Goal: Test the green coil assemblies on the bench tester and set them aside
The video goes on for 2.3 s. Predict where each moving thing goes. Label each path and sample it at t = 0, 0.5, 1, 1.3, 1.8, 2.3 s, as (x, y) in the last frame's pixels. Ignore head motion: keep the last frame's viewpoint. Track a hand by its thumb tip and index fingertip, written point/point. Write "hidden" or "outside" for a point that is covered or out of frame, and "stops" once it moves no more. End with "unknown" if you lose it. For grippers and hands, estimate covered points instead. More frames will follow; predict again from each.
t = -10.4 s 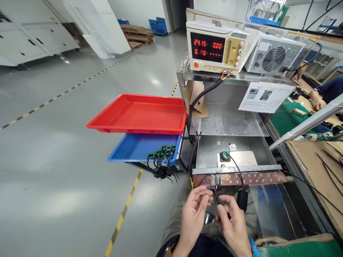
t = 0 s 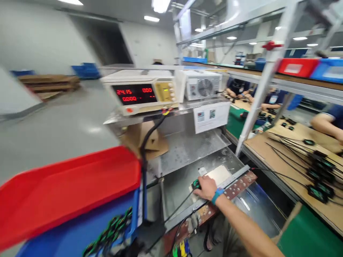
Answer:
green coil assembly with black cable: (196, 185) (198, 175) outside outside outside outside
right hand: (194, 190)/(198, 182) (196, 175)/(200, 170) outside outside outside outside

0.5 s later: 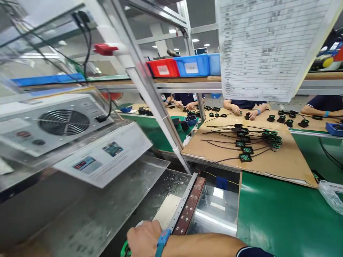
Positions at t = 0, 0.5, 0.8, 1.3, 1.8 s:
green coil assembly with black cable: (126, 250) (287, 142) (294, 146) (281, 149) (275, 145)
right hand: (120, 256)/(128, 240) (278, 143)/(282, 143) (287, 146)/(290, 147) (277, 150)/(281, 145) (272, 148)/(280, 143)

